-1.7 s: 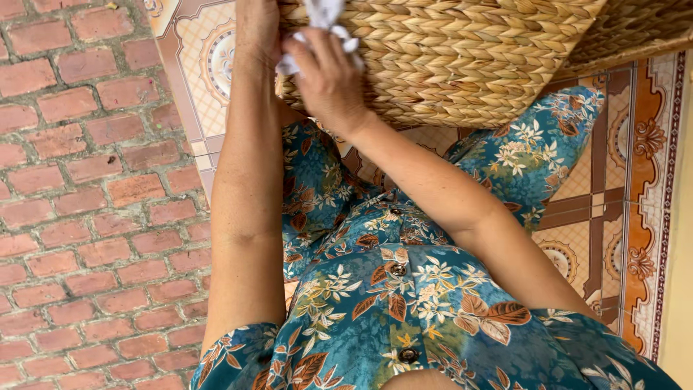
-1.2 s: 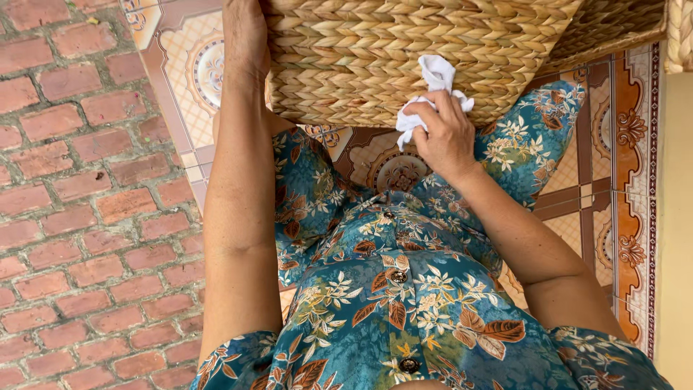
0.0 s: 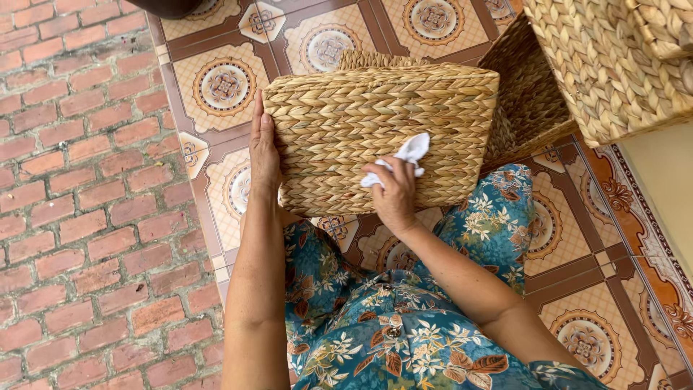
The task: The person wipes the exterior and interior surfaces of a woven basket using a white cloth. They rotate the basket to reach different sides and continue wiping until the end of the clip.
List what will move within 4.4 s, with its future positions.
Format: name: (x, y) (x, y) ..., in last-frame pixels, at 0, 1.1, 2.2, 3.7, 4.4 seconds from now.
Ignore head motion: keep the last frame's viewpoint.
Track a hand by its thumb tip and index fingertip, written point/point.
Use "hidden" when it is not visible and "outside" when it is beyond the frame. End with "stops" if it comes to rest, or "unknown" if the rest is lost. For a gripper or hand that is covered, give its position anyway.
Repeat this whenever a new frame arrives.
white cloth: (401, 158) (348, 112) (312, 100) (460, 135) (477, 180)
left hand: (267, 114)/(261, 91) (270, 119)/(265, 97) (275, 122)/(269, 99) (274, 120)/(267, 99) (242, 129)/(252, 115)
right hand: (376, 178)/(367, 168) (336, 139)/(321, 130) (307, 117)/(288, 103) (464, 137)/(458, 118) (493, 161)/(491, 149)

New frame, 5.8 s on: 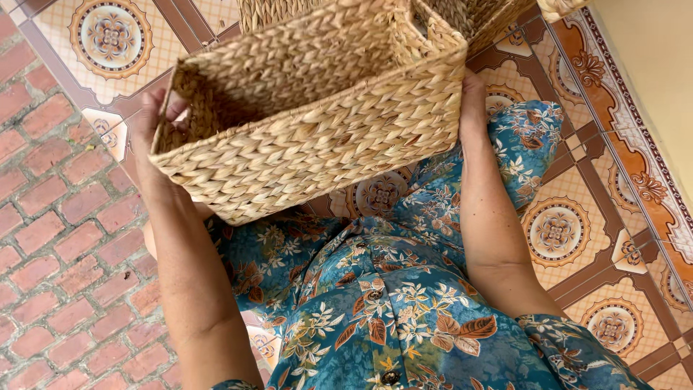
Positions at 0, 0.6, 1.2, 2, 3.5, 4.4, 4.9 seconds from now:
rectangular woven basket: (316, 108) (316, 97) (323, 110) (306, 135) (365, 73) (370, 52) (367, 62)
white cloth: hidden (462, 115) (505, 103) (403, 146) (341, 153) (324, 146) (414, 109)
left hand: (135, 95)/(157, 89) (193, 110)/(172, 77) (195, 138)/(173, 113) (213, 178)/(189, 161) (241, 166)/(220, 147) (247, 155)/(221, 135) (244, 161)/(222, 142)
right hand: (449, 73)/(439, 70) (464, 81)/(459, 61) (512, 93)/(505, 56) (414, 124)/(409, 96) (351, 159)/(334, 146) (319, 134)/(304, 127) (420, 105)/(417, 90)

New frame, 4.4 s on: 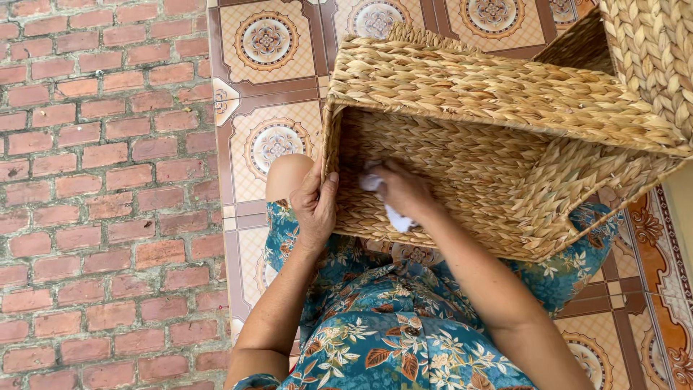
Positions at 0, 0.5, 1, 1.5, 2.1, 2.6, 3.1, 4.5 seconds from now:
rectangular woven basket: (476, 141) (470, 147) (450, 153) (453, 154) (455, 153) (455, 151) (458, 153) (469, 156)
white cloth: (386, 199) (477, 205) (465, 202) (466, 205) (467, 203) (456, 205) (416, 204) (350, 232)
left hand: (332, 175)/(322, 150) (328, 179)/(320, 156) (312, 186)/(300, 162) (312, 184)/(303, 162) (314, 184)/(303, 162) (312, 184)/(303, 163) (313, 186)/(306, 165) (320, 182)/(310, 161)
right hand: (387, 188)/(376, 176) (485, 203)/(486, 190) (483, 207)/(479, 188) (482, 210)/(481, 190) (478, 203)/(480, 189) (464, 202)/(471, 190) (409, 206)/(405, 185) (341, 215)/(332, 198)

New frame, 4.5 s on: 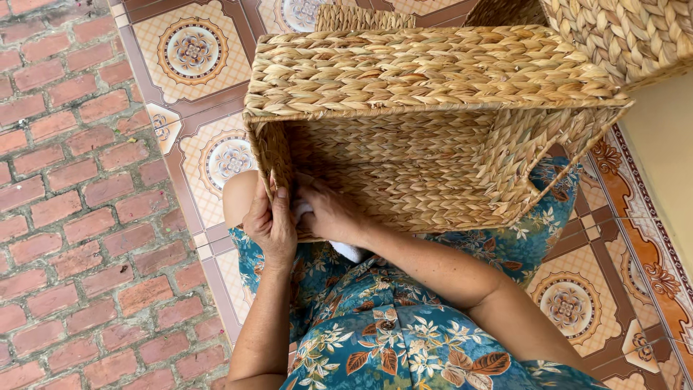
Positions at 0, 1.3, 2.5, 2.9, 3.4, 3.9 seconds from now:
white cloth: (325, 230) (416, 177) (453, 193) (309, 199) (450, 186) (314, 220)
left hand: (280, 189)/(264, 169) (296, 182)/(279, 161) (282, 192)/(266, 170) (278, 189)/(261, 167) (280, 192)/(266, 171) (275, 189)/(268, 171)
right hand: (312, 215)/(299, 200) (425, 174)/(418, 158) (455, 183)/(456, 164) (323, 203)/(305, 197) (461, 181)/(457, 160) (330, 219)/(314, 208)

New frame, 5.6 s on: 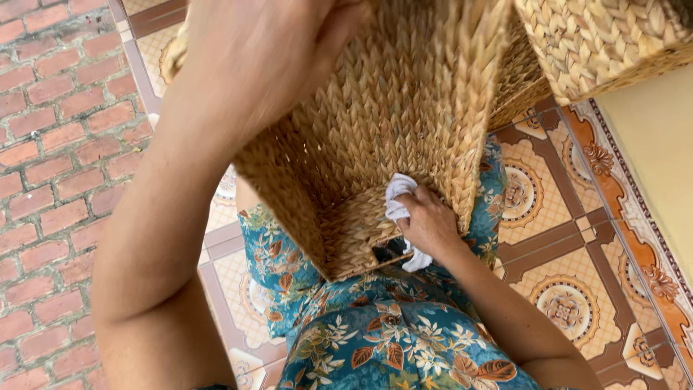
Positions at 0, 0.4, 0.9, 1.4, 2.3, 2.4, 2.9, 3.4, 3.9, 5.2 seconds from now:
rectangular woven basket: (368, 119) (355, 124) (389, 121) (388, 113) (384, 113) (383, 115) (390, 114) (392, 117) (409, 107) (406, 158)
white cloth: (403, 211) (406, 213) (388, 221) (352, 208) (379, 243) (383, 221) (391, 237) (417, 190) (405, 188) (452, 189)
left hand: (329, 39)/(315, 13) (302, 176)/(241, 130) (313, 173)/(278, 126) (315, 187)/(284, 147) (313, 187)/(276, 147) (314, 187)/(278, 145) (315, 185)/(281, 143) (317, 186)/(283, 141) (321, 182)/(306, 135) (285, 129)/(308, 98)
right hand: (403, 220)/(401, 198) (404, 217)/(401, 197) (380, 197)/(356, 198) (364, 210)/(349, 204) (352, 215)/(334, 204) (372, 205)/(361, 197) (371, 213)/(351, 203) (425, 181)/(423, 163) (407, 182)/(407, 161) (469, 183)/(456, 164)

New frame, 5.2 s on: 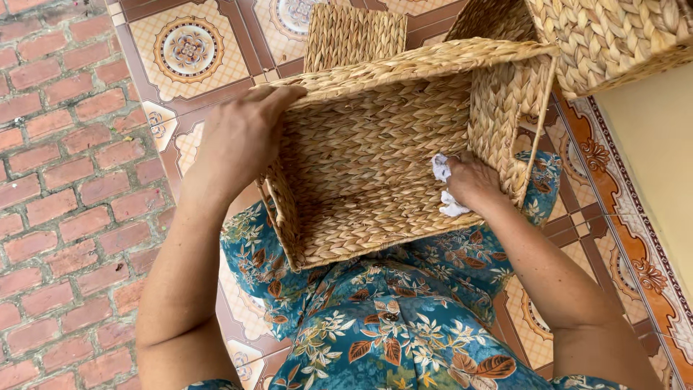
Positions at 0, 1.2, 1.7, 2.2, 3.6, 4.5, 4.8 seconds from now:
rectangular woven basket: (401, 152) (397, 150) (394, 146) (383, 149) (377, 155) stops
white cloth: (445, 184) (438, 189) (349, 209) (421, 188) (373, 133) (359, 162) (457, 137)
left hand: (279, 120)/(303, 88) (267, 169)/(245, 109) (263, 170)/(237, 110) (262, 173)/(226, 115) (265, 172)/(230, 120) stops
right hand: (463, 178)/(450, 159) (453, 183)/(442, 166) (347, 213)/(329, 211) (428, 200)/(413, 188) (380, 122)/(374, 114) (373, 192)/(353, 194) (457, 176)/(439, 160)

